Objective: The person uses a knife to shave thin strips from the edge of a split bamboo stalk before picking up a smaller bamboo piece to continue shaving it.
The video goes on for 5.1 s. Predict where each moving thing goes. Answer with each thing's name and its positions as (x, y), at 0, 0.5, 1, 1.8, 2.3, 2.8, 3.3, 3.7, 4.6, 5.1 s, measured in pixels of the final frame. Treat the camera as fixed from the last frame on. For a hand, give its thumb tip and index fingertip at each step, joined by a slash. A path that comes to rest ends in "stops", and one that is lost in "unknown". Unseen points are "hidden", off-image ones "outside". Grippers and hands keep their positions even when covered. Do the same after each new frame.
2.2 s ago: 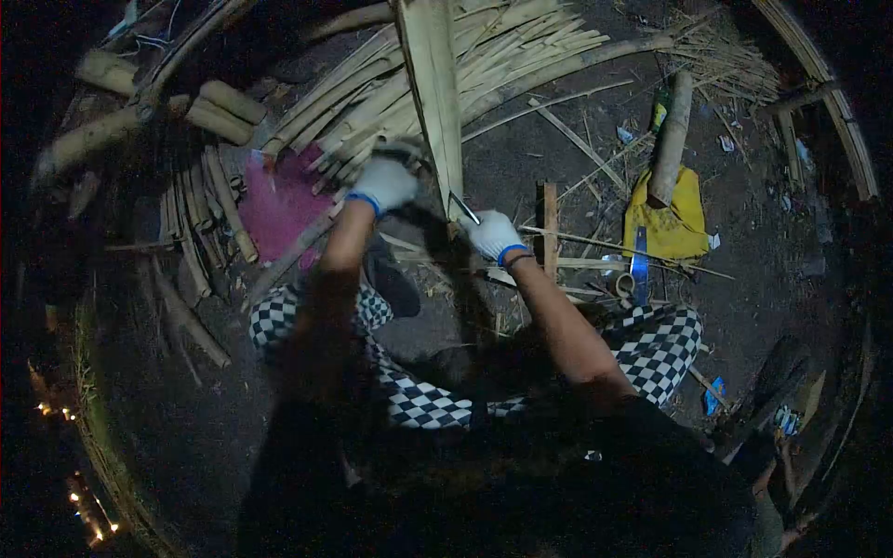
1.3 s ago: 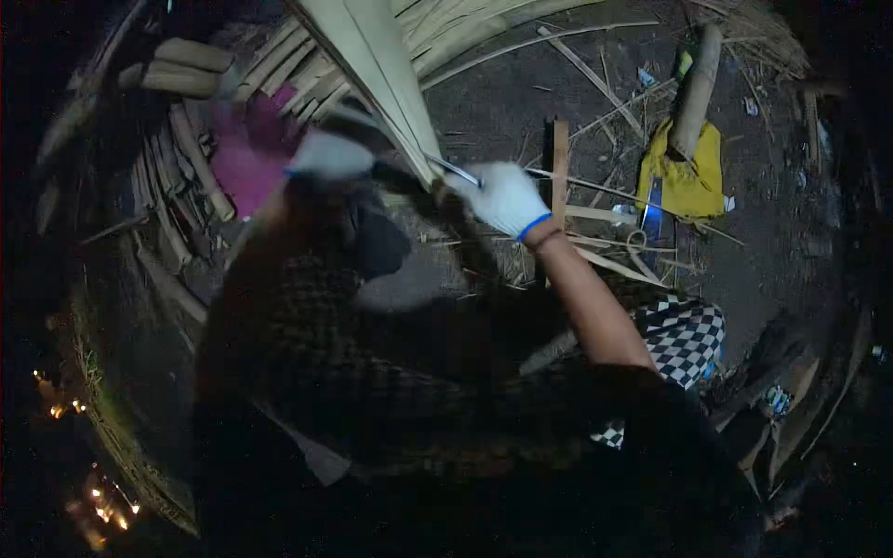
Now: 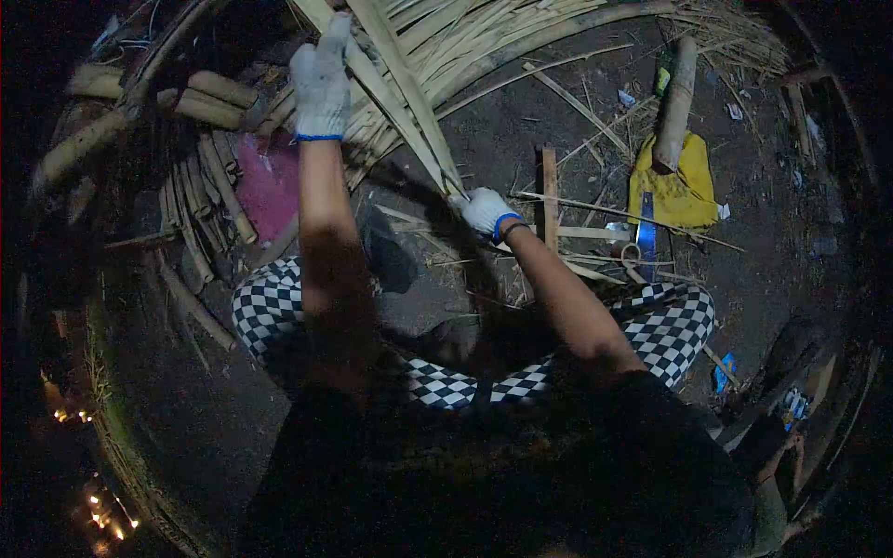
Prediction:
large knife with dark handle: (458, 194) (428, 199) (460, 194) (668, 115) (750, 176) (759, 161) (759, 127) (715, 66) (644, 52) (646, 73)
thin bamboo strip: (374, 91) (403, 110) (403, 100) (518, 54) (620, 145) (592, 172) (607, 94) outside (450, 4) (450, 4)
flat bamboo slat: (409, 91) (440, 115) (615, 188) (615, 188) (615, 188) (580, 198) (565, 144) (439, 31) (432, 46) (428, 54)
left hand: (344, 24)/(346, 41) outside/(358, 32) (383, 15)/(391, 35) (528, 158)/(503, 136) (525, 192)/(515, 155) (527, 196)/(510, 182) (471, 177)/(441, 169) (392, 84)/(369, 79) (402, 94)/(379, 69) (351, 65)/(326, 58)
right hand: (453, 196)/(467, 206) (401, 227)/(406, 231) (461, 204)/(464, 215) (659, 116)/(653, 137) (748, 161)/(740, 170) (753, 150)/(740, 162) (741, 116)/(730, 129) (697, 72)/(690, 88) (628, 73)/(625, 92) (639, 100)/(629, 116)

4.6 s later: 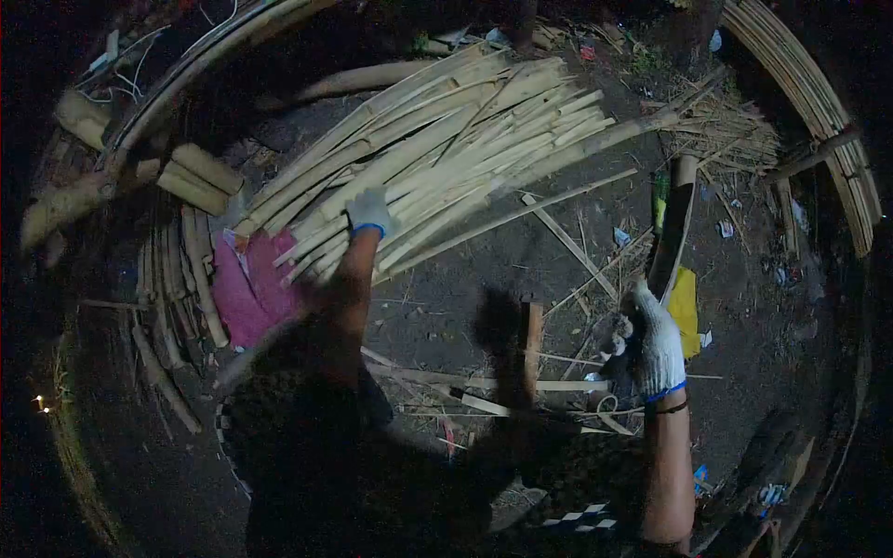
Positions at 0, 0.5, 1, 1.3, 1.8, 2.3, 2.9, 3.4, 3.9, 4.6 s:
large knife with dark handle: (666, 258) (660, 276) (644, 275) (650, 275) (735, 303) (686, 321) (620, 287) (672, 306) hidden hidden
wide half-split bamboo stalk: (356, 139) (356, 139) (381, 131) (333, 117) (555, 45) (817, 246) hidden hidden hidden hidden
left hand: (400, 225)/(381, 190) (354, 171)/(330, 157) (348, 165)/(345, 151) (311, 126)/(307, 119) (373, 204)/(357, 183) (537, 308)/(532, 277) unknown
right hand: (643, 283)/(633, 306) (645, 310)/(630, 327) (628, 309)/(617, 329) (637, 305)/(627, 332) (710, 316)/(675, 351) (656, 342)/(654, 309) (577, 333)/(593, 299) (653, 365)/(630, 348) unknown

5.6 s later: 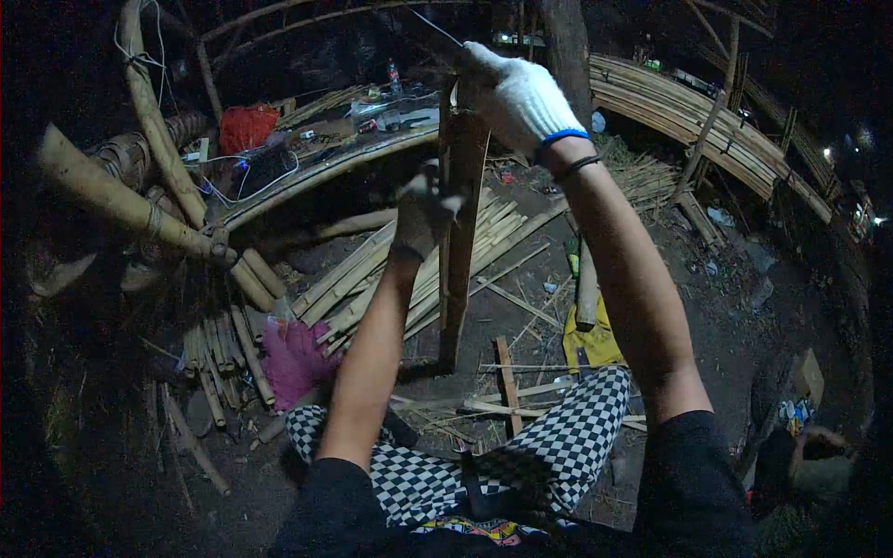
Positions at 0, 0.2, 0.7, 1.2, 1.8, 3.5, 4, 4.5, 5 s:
large knife with dark handle: (449, 49) (445, 42) (475, 41) (443, 56) (446, 68) (422, 84) (452, 77) (452, 73) (462, 35)
wide half-split bamboo stalk: (459, 230) (462, 223) (475, 216) (466, 216) (467, 219) (452, 218) (465, 210) (466, 215) (464, 179)
left hand: (449, 186)/(449, 183) (447, 208)/(449, 201) (462, 239)/(460, 234) (389, 130)/(361, 110) (408, 24)/(396, 14) (384, 45)/(400, 32) (402, 77)/(398, 62) (407, 75)/(401, 58) (384, 26)/(359, 36)
right hand: (487, 77)/(472, 57) (483, 72)/(465, 42) (511, 41)/(492, 35) (489, 83)/(465, 57) (500, 93)/(486, 75) (464, 97)/(477, 89) (481, 103)/(494, 99) (483, 94)/(497, 92) (479, 44)/(477, 56)

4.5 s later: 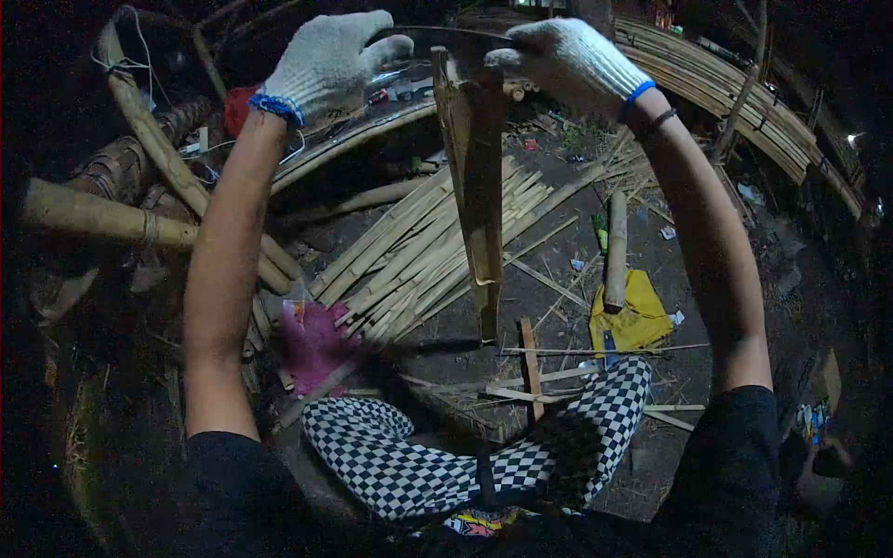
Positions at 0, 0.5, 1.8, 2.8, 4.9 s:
large knife with dark handle: (453, 38) outside (419, 87) (437, 76) (527, 53)
wide half-split bamboo stalk: (479, 209) (469, 179) (448, 245) (467, 225) (519, 220)
left hand: (396, 45)/(389, 25) outside/(322, 6) (336, 56)/(317, 78) (490, 235)/(488, 238) (541, 211)/(539, 199)
right hand: (493, 61)/(512, 58) outside/(477, 13) (457, 102)/(472, 100) (508, 128)/(483, 120) (564, 111)/(557, 107)

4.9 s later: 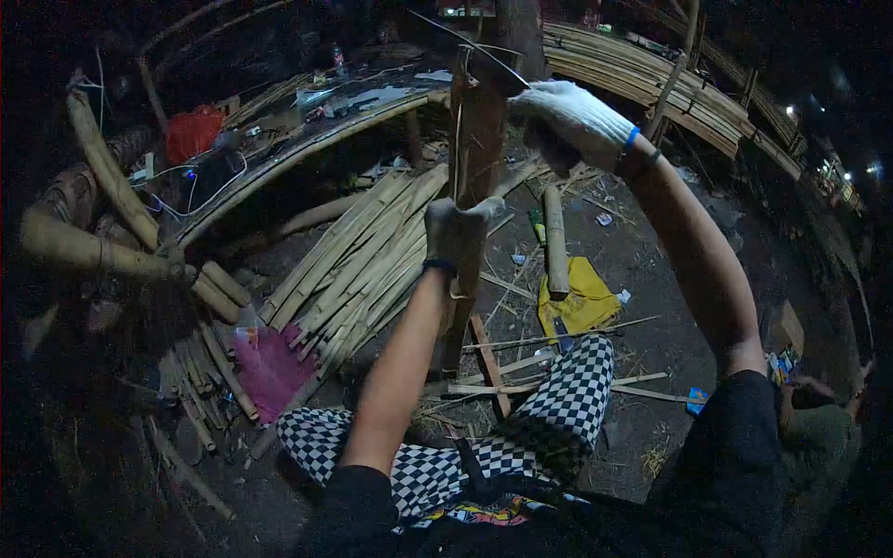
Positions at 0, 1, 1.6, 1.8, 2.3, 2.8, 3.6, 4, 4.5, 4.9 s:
large knife with dark handle: (481, 63) (461, 125) (452, 131) (467, 115) (426, 108) (412, 175) (424, 162) (430, 152) (410, 205) (465, 227)
wide half-split bamboo stalk: (469, 216) (451, 220) (446, 209) (460, 208) (435, 207) (419, 222) (425, 221) (431, 223) (410, 240) (447, 229)
left hand: (490, 206)/(486, 196) (369, 64)/(339, 93) (392, 82)/(371, 87) (408, 106)/(404, 83) (368, 108)/(366, 88) (333, 208)/(323, 196) (361, 180)/(351, 170) (384, 162)/(379, 146) (344, 193)/(336, 194) (403, 197)/(390, 196)
right hand: (515, 112)/(506, 109) (505, 149)/(503, 156) (481, 151)/(483, 163) (492, 141)/(503, 155) (447, 127)/(473, 128) (450, 180)/(474, 175) (439, 176)/(464, 167) (447, 167)/(475, 155) (444, 184)/(447, 183) (480, 240)/(487, 240)

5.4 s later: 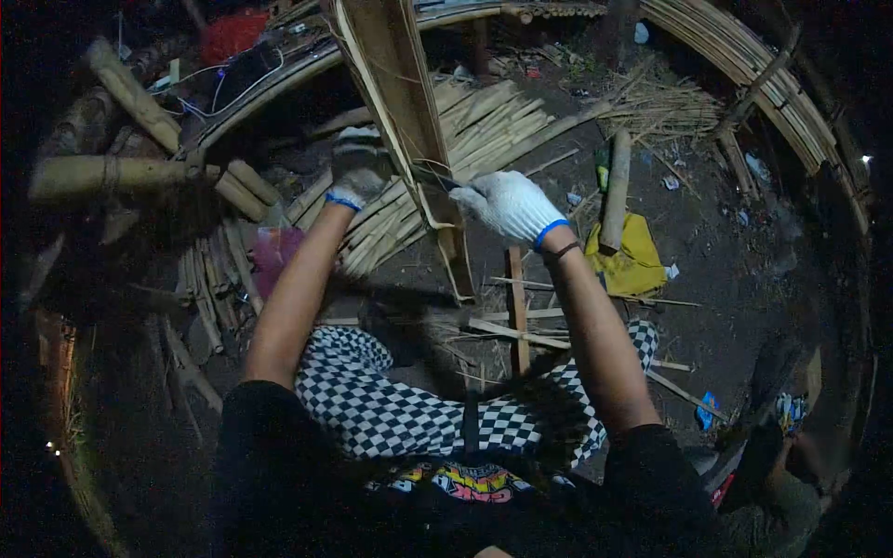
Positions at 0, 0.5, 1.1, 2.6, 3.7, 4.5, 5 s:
large knife with dark handle: (435, 177) (442, 176) (426, 180) (509, 212) (445, 230) (422, 243) (411, 238)
wide half-split bamboo stalk: (416, 146) (449, 150) (451, 145) (509, 139) (408, 179) (429, 156) (463, 174)
left hand: (400, 145)/(394, 139) (459, 252)/(446, 228) (469, 228)/(464, 220) (462, 184)/(449, 181) (388, 193)/(376, 192) (447, 259)/(453, 252) (450, 257)/(454, 251)
right hand: (457, 198)/(471, 204) (464, 204)/(477, 213) (424, 217)/(430, 230) (534, 232)/(540, 221) (450, 240)/(468, 239) (427, 269)/(434, 278) (387, 260)/(396, 266)

